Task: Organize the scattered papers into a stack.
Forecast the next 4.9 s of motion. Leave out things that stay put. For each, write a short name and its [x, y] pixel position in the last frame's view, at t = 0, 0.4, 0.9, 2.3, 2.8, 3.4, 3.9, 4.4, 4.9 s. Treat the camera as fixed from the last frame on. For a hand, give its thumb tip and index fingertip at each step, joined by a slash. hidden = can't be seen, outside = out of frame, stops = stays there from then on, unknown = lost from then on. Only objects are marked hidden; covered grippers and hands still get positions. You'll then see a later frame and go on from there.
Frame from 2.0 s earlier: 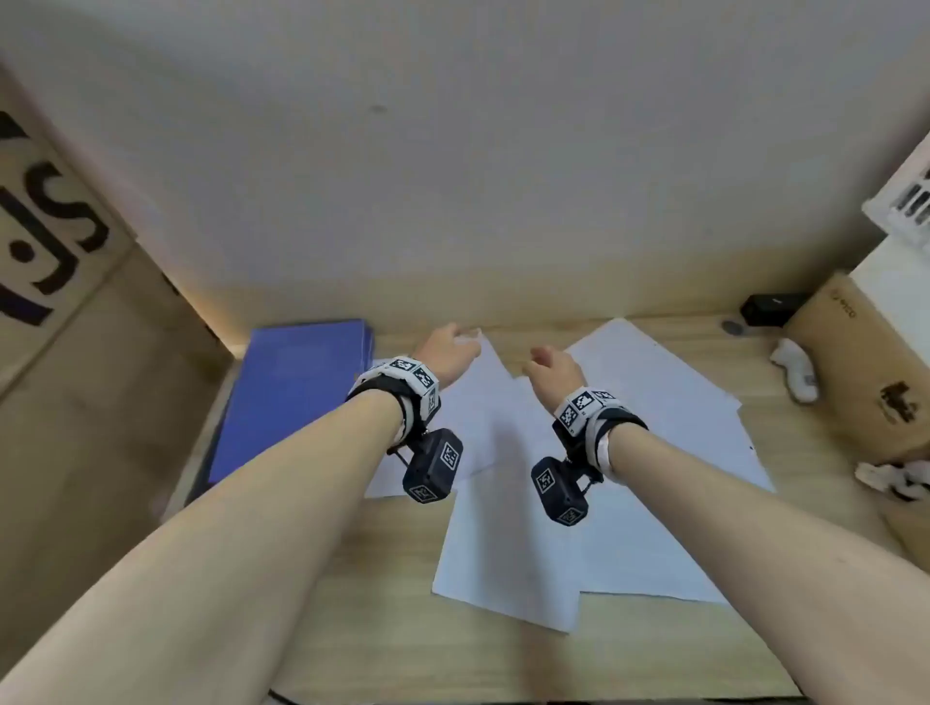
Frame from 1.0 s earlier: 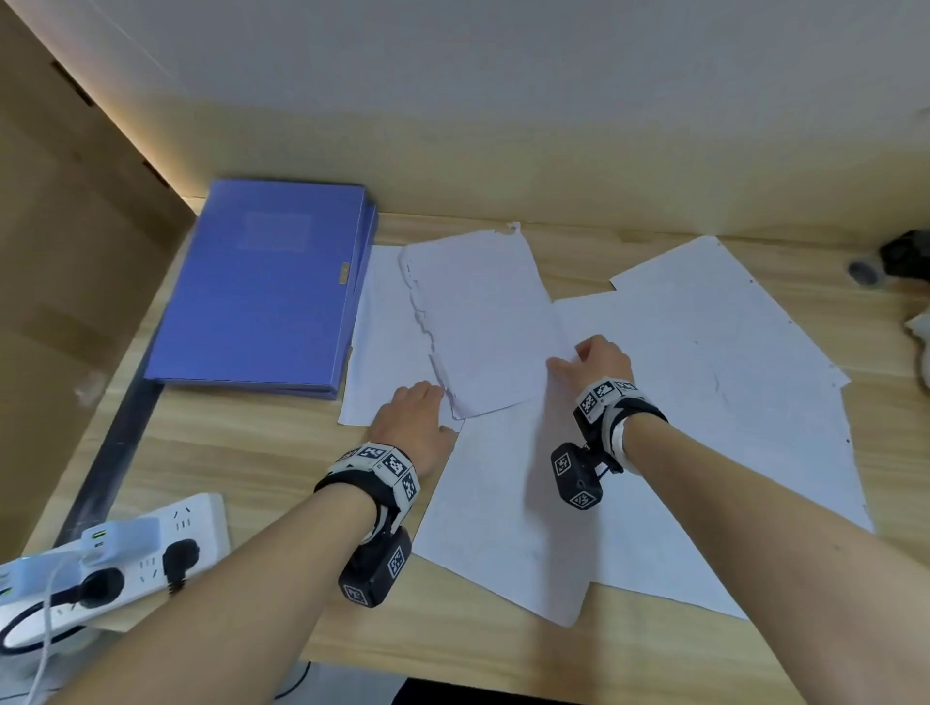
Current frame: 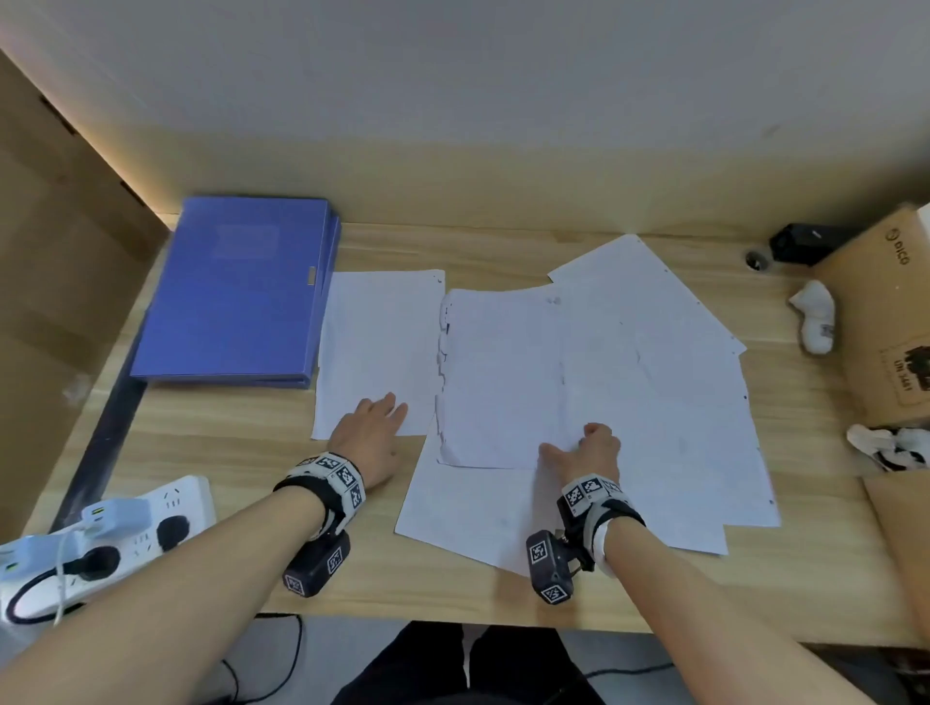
paper sheet with torn edge: [501, 378] [496, 381] [512, 387] [451, 303] [451, 303] [416, 342] [386, 365] hidden hidden
paper sheet with lines of text: [378, 349] [369, 379] [377, 389] [315, 366] [346, 362] [376, 368] [362, 393] [327, 424] [318, 383]
paper sheet with printed table: [480, 509] [480, 509] [480, 509] [457, 400] [460, 415] [483, 380] [452, 403] [398, 433] [413, 438]
left hand: [389, 448]/[402, 403] [369, 451]/[393, 435] [376, 450]/[400, 442] [314, 425]/[311, 423] [344, 420]/[343, 418] [381, 446]/[375, 435] [348, 457]/[357, 451] [306, 485]/[317, 488] [409, 440]/[418, 420]
right hand: [548, 451]/[581, 435] [546, 456]/[559, 460] [577, 463]/[582, 463] [428, 404]/[437, 404] [506, 424]/[528, 428] [529, 397]/[545, 404] [489, 421]/[498, 426] [440, 445]/[452, 441] [528, 433]/[541, 418]

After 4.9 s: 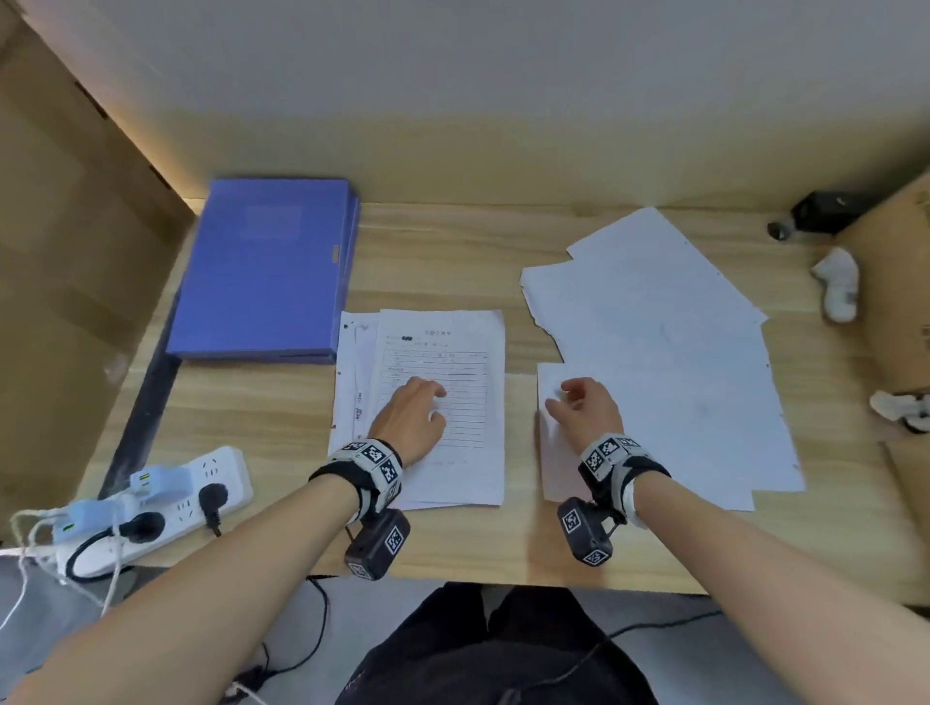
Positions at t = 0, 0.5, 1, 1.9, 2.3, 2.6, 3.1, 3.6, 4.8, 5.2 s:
stack of white papers: [668, 363] [641, 373] [632, 379] [634, 359] [630, 362] [635, 373] [679, 339] [664, 307] [587, 379] [606, 380]
left hand: [434, 410]/[442, 391] [562, 390]/[573, 375] [608, 399]/[606, 362] [615, 321]/[644, 291] [612, 320]/[635, 291] [620, 324]/[631, 306] [656, 263]/[669, 272] [613, 313]/[635, 312] [592, 394]/[583, 391] [604, 348]/[590, 346]
right hand: [550, 402]/[563, 388] [691, 431]/[695, 417] [747, 371]/[760, 362] [742, 310]/[747, 307] [726, 310]/[742, 316] [719, 321]/[738, 327] [783, 323]/[794, 313] [829, 261]/[843, 256] [704, 330]/[724, 327] [733, 321]/[728, 338]

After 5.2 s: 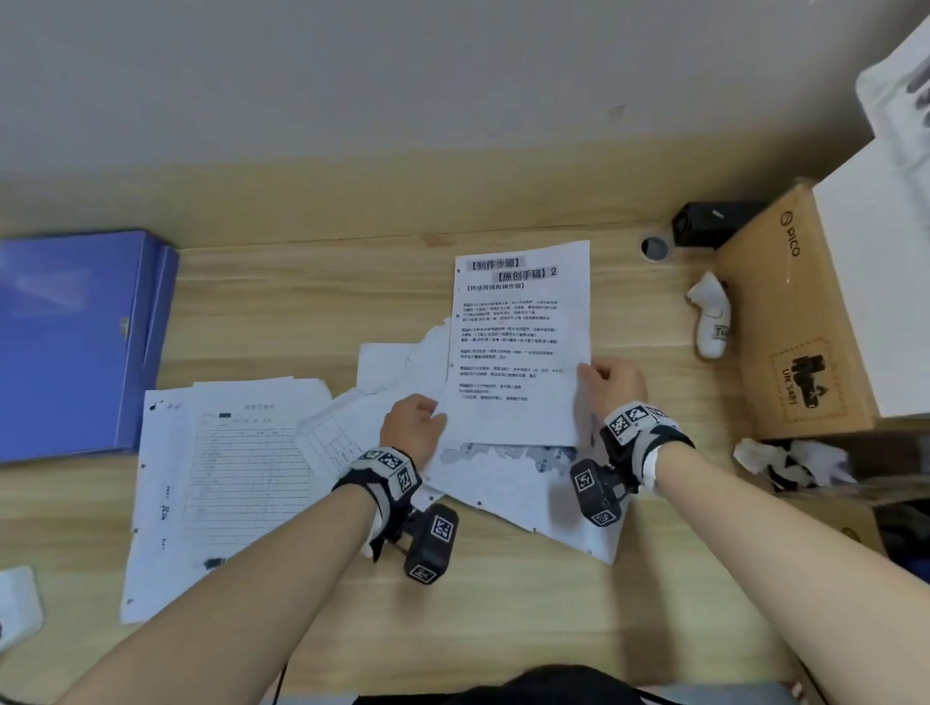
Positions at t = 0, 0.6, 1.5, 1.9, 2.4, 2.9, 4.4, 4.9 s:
stack of white papers: [472, 429] [466, 420] [468, 423] [428, 434] [408, 442] [496, 389] [376, 466] [231, 498]
paper sheet with bold Chinese headings: [519, 346] [548, 384] [517, 408] [427, 431] [397, 450] [509, 375] [384, 462] [236, 497]
left hand: [442, 413]/[433, 407] [404, 375]/[413, 368] [374, 396]/[373, 378] [321, 449]/[309, 428] [302, 417]/[309, 417] [393, 405]/[378, 390] [293, 450]/[304, 430] [129, 492]/[138, 469]
right hand: [586, 370]/[584, 388] [626, 382]/[622, 396] [568, 377]/[566, 380] [442, 363]/[446, 365] [394, 393]/[391, 394] [536, 347]/[551, 311] [420, 438]/[427, 416] [281, 475]/[304, 453]

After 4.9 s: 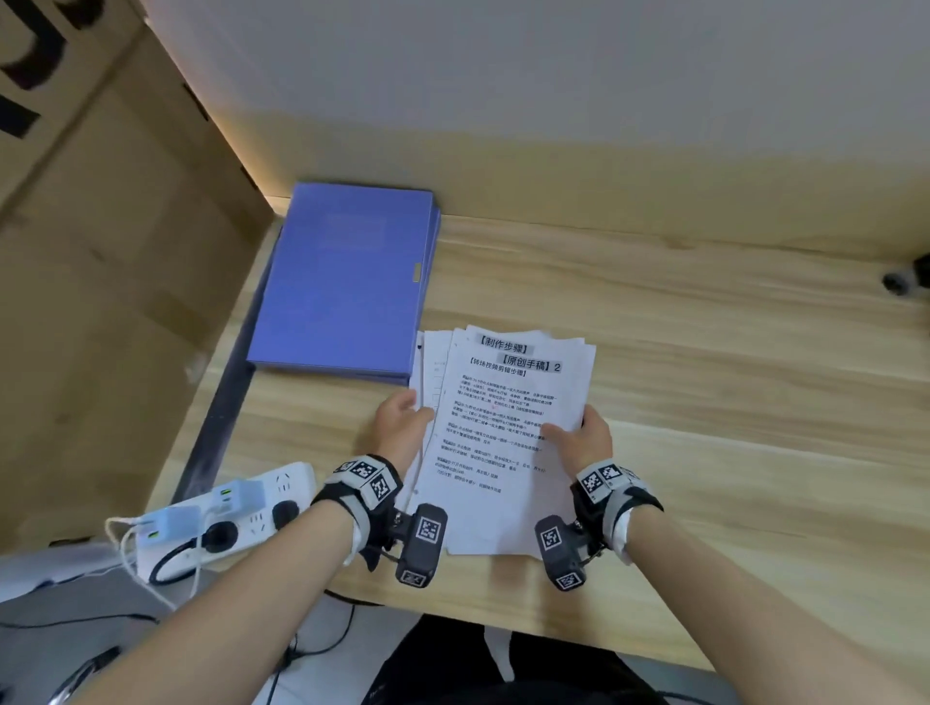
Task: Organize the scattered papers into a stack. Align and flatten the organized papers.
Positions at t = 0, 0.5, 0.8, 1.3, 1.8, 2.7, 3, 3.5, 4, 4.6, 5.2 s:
stack of white papers: [501, 439] [504, 446] [534, 409] [638, 325] [636, 364] [617, 433] [584, 446] stops
paper sheet with bold Chinese headings: [509, 439] [507, 446] [543, 412] [664, 328] [666, 375] [635, 436] [598, 447] [603, 449] [606, 419] [548, 407] [510, 363]
left hand: [431, 413]/[429, 396] [454, 441]/[457, 420] [490, 418]/[482, 400] [579, 339]/[599, 313] [622, 347]/[619, 309] [582, 419]/[578, 406] [543, 423]/[522, 393] [580, 484]/[594, 456] [679, 484]/[657, 461] [537, 435]/[537, 439] [483, 402]/[489, 414]
right hand: [546, 428]/[558, 413] [536, 436]/[554, 424] [577, 420]/[588, 400] [720, 364]/[736, 313] [740, 362]/[743, 338] [695, 384]/[697, 381] [704, 432]/[699, 416] [675, 488]/[670, 474] [661, 423]/[616, 444] [663, 459]/[674, 461] [645, 446]/[657, 455]

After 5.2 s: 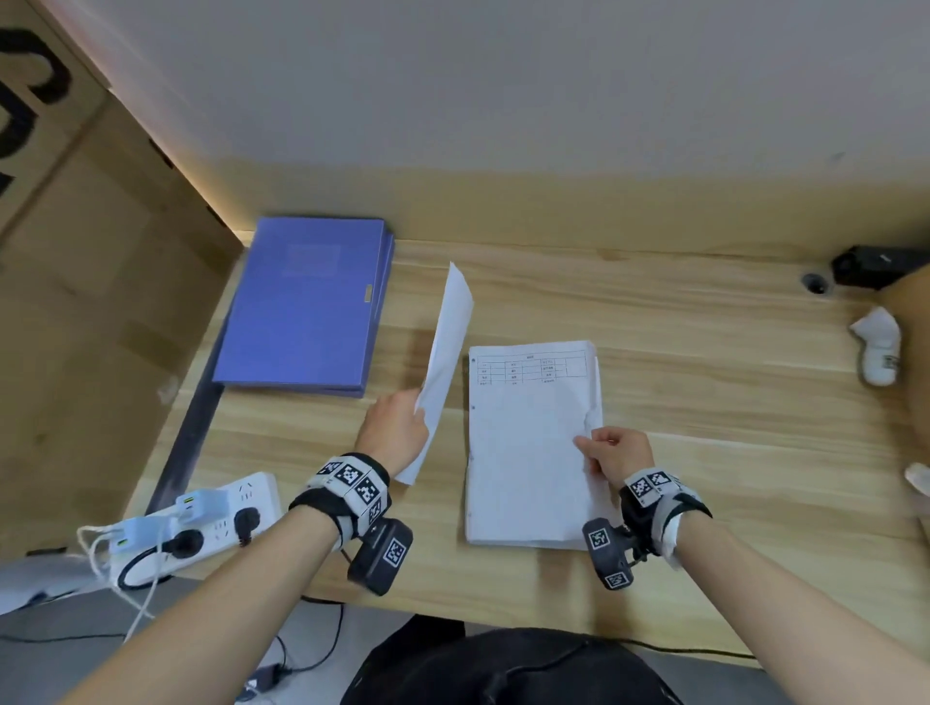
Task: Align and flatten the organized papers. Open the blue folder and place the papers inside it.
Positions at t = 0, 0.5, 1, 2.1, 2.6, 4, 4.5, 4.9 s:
stack of white papers: [533, 443] [533, 443] [533, 443] [543, 447] [548, 366] [602, 440] [614, 443] [620, 435]
paper sheet with bold Chinese headings: [440, 371] [455, 381] [531, 419] [546, 445] [549, 366] [602, 440] [614, 443] [620, 435]
left hand: [416, 407]/[422, 418] [433, 418]/[444, 421] [535, 486]/[535, 474] [502, 447]/[493, 441] [511, 390]/[503, 380] [562, 428]/[563, 410] [512, 386]/[510, 373] [380, 320]/[384, 302]
right hand: [577, 442]/[588, 450] [572, 450]/[582, 453] [576, 399]/[572, 426] [590, 438]/[606, 426] [597, 377]/[601, 369] [647, 416]/[661, 405] [654, 390]/[673, 364] [496, 338]/[496, 320]

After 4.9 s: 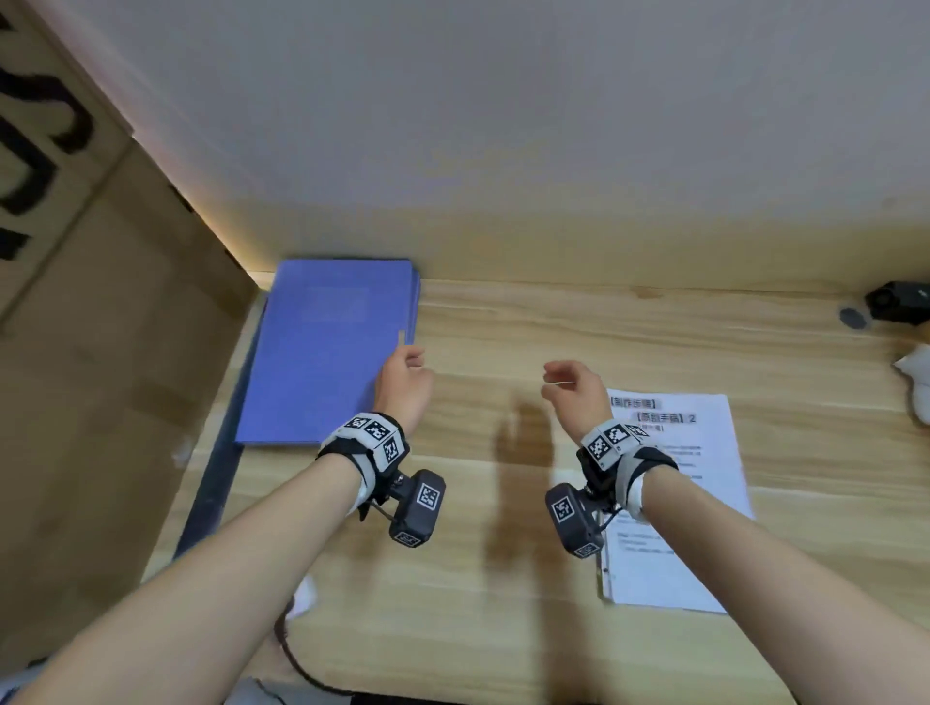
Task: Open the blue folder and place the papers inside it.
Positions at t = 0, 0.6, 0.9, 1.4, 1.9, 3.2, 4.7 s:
blue box folder: [328, 349] [337, 351] [358, 352] [483, 403] [514, 443] [531, 445] [444, 433]
left hand: [424, 373]/[426, 353] [278, 389]/[258, 364] [295, 379]/[287, 357] [430, 432]/[419, 403] [470, 476]/[451, 448] [582, 447]/[554, 462] [483, 449]/[480, 424]
right hand: [548, 390]/[546, 370] [391, 402]/[391, 385] [414, 402]/[414, 386] [547, 466]/[540, 436] [591, 502]/[585, 503] [634, 471]/[619, 468] [631, 470]/[622, 448]

